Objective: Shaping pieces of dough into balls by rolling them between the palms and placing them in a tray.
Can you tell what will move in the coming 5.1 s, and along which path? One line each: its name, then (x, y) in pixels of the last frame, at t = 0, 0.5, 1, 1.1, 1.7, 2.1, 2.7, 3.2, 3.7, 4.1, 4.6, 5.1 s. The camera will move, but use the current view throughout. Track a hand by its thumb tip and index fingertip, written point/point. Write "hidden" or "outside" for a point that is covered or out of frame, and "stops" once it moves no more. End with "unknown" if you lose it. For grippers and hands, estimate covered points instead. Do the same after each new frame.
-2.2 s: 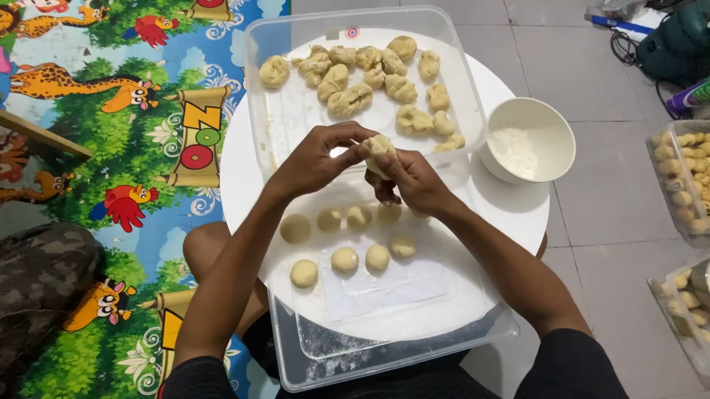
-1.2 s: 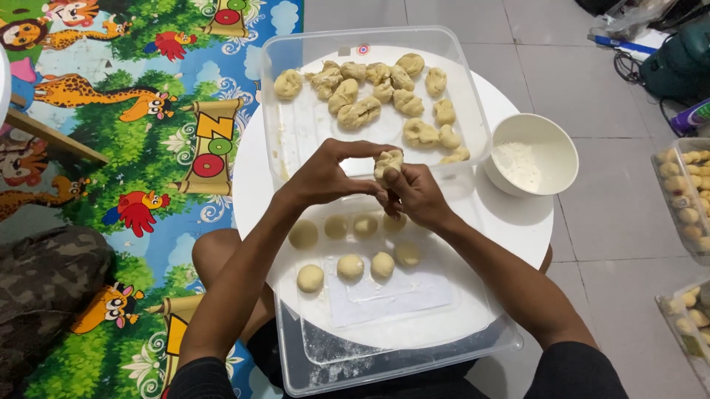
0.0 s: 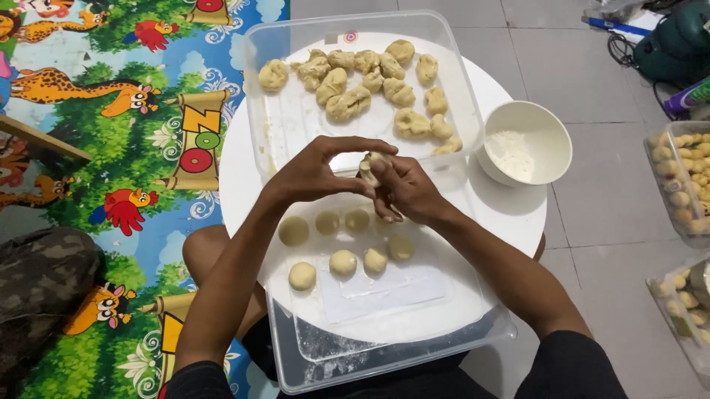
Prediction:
pale yellow dough piece: (372, 168) (367, 176) (379, 179) (377, 179) (368, 180) (374, 175) (375, 170) (376, 184) (379, 186) (383, 181) (395, 177) (384, 192)
left hand: (375, 201)/(390, 151) (365, 180)/(374, 162) (375, 192)/(380, 166) (378, 205)/(389, 164) (367, 172)/(376, 164) (376, 207)/(389, 160) (370, 176)/(383, 162) (371, 193)/(390, 169) (377, 205)/(395, 173) (379, 192)/(388, 176) outside/(444, 376) outside/(429, 389)
right hand: (380, 163)/(373, 188) (386, 165)/(356, 172) (366, 175)/(379, 202) (369, 171)/(382, 203) (386, 158)/(362, 191) (390, 154)/(368, 186) (399, 150)/(364, 182) (390, 166)/(382, 201) (397, 166)/(372, 198) (376, 182)/(363, 177) (386, 173)/(372, 187) (373, 192)/(365, 199)

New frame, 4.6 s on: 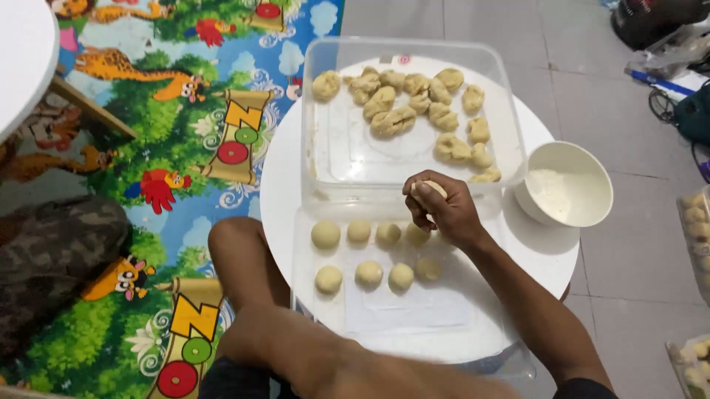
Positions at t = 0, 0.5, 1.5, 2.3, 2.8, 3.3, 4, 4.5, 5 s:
pale yellow dough piece: (429, 191) (418, 203) (418, 207) (442, 193) (443, 183) (461, 186) (446, 172) (445, 157) (441, 159)
left hand: outside/(496, 377) outside/(476, 390) unknown
right hand: (422, 186)/(405, 197) (406, 201)/(397, 208) (405, 207)/(400, 211) (434, 178)/(426, 186) (459, 169)/(442, 176) (473, 152)/(459, 180) (447, 165)/(435, 158) (463, 141)/(459, 192) (441, 159)/(429, 141)

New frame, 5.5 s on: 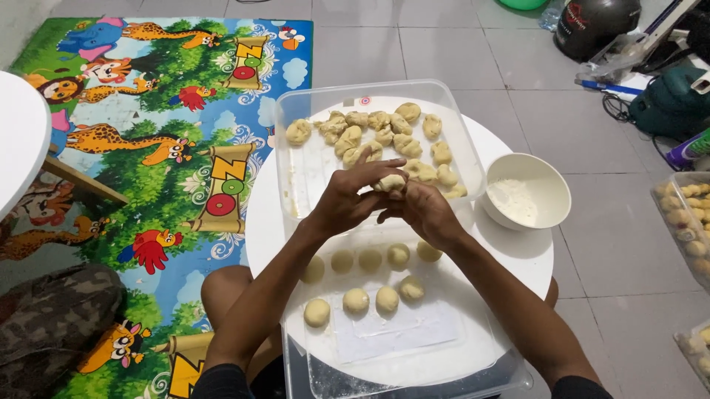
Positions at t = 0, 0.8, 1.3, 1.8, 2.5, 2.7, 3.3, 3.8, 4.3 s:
pale yellow dough piece: (389, 184) (394, 190) (397, 200) (394, 201) (399, 201) (397, 203) (408, 205) (401, 200) (399, 206)
left hand: (397, 196)/(404, 176) (398, 200)/(402, 184) (409, 228)/(418, 179) (387, 197)/(401, 190) (406, 215)/(418, 188) (397, 206)/(410, 197) (412, 235)/(423, 188) (403, 203)/(411, 185) (407, 224)/(412, 181)
right hand: (411, 190)/(390, 195) (423, 183)/(394, 202) (394, 195)/(382, 207) (403, 205)/(382, 201) (406, 195)/(396, 219) (406, 204)/(387, 214) (407, 203)/(403, 232) (422, 190)/(386, 208) (404, 202)/(384, 218)

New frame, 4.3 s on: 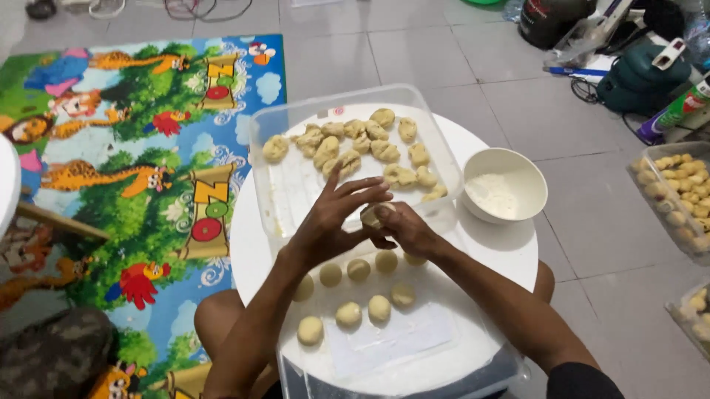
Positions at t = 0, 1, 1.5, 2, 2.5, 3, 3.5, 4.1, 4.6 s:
pale yellow dough piece: (376, 215) (380, 224) (377, 226) (374, 214) (386, 214) (374, 208) (361, 201) (320, 191) hidden
left hand: (384, 233)/(384, 191) (380, 228)/(393, 204) (393, 251)/(392, 210) (386, 224)/(390, 199) (386, 220)/(385, 197) (387, 221)/(388, 192) (367, 211)/(378, 183) (309, 168)/(320, 188) (380, 214)/(388, 202)
right hand: (381, 210)/(364, 228) (399, 216)/(359, 222) (376, 214)/(372, 240) (378, 221)/(359, 225) (387, 213)/(373, 229) (380, 201)/(375, 217) (392, 196)/(372, 220) (378, 215)/(358, 215) (389, 198)/(359, 204)

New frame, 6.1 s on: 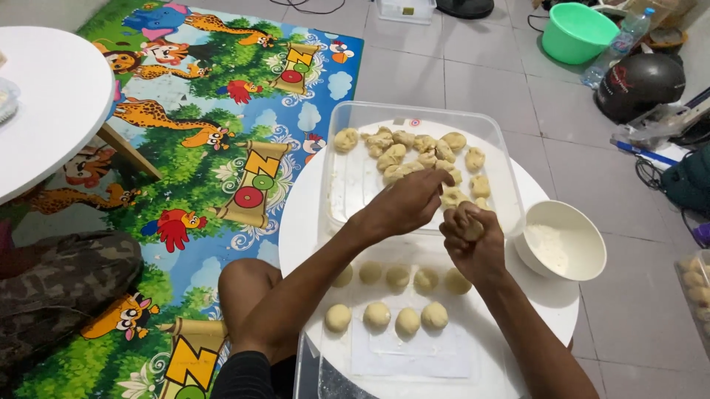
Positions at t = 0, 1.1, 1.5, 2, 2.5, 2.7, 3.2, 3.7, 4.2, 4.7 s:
pale yellow dough piece: (470, 227) (467, 211) (466, 198) (465, 183) (467, 192) (468, 195) (471, 205) (476, 203) (482, 202) hidden
left hand: (432, 193)/(448, 185) (445, 193)/(460, 173) (443, 194)/(457, 171) (441, 192)/(454, 169) (437, 189)/(452, 169) (433, 180)/(445, 163) (431, 179)/(442, 163) (431, 177)/(444, 162) (438, 189)/(449, 174) (436, 192)/(447, 180)
right hand: (473, 205)/(465, 221) (480, 192)/(473, 190) (511, 180)/(505, 220) (478, 172)/(462, 169) (484, 172)/(469, 199) (493, 179)/(486, 219) (480, 181)/(462, 192) (499, 178)/(485, 217) (499, 178)/(475, 189) (515, 189)/(491, 207)

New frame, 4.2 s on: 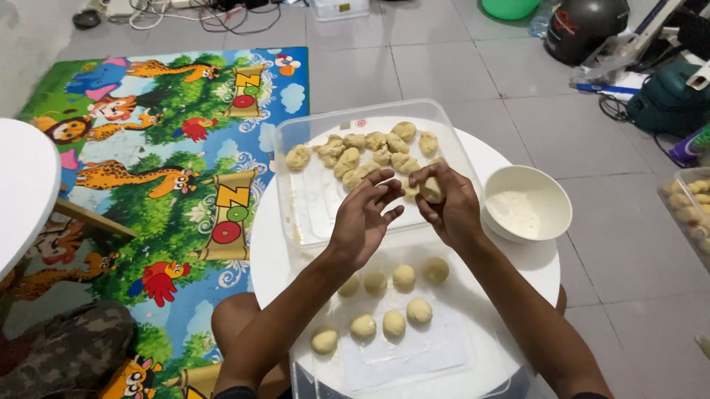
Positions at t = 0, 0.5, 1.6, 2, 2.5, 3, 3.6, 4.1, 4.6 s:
pale yellow dough piece: (432, 190) hidden (366, 201) (363, 199) (360, 195) (357, 192) (365, 199) (374, 193) (372, 201)
left hand: (383, 187)/(392, 170) (385, 190)/(394, 175) (349, 173)/(367, 178) (338, 176)/(341, 201) (347, 171)/(340, 203) (342, 167)/(356, 177) (348, 168)/(373, 171) (360, 168)/(383, 178) (385, 181)/(401, 183)
right hand: (442, 163)/(422, 179) (454, 172)/(437, 194) (369, 216)/(367, 166) (382, 220)/(374, 176) (400, 203)/(395, 168) (399, 207)/(391, 177) (398, 209)/(392, 180) (373, 224)/(381, 185) (379, 207)/(383, 206)

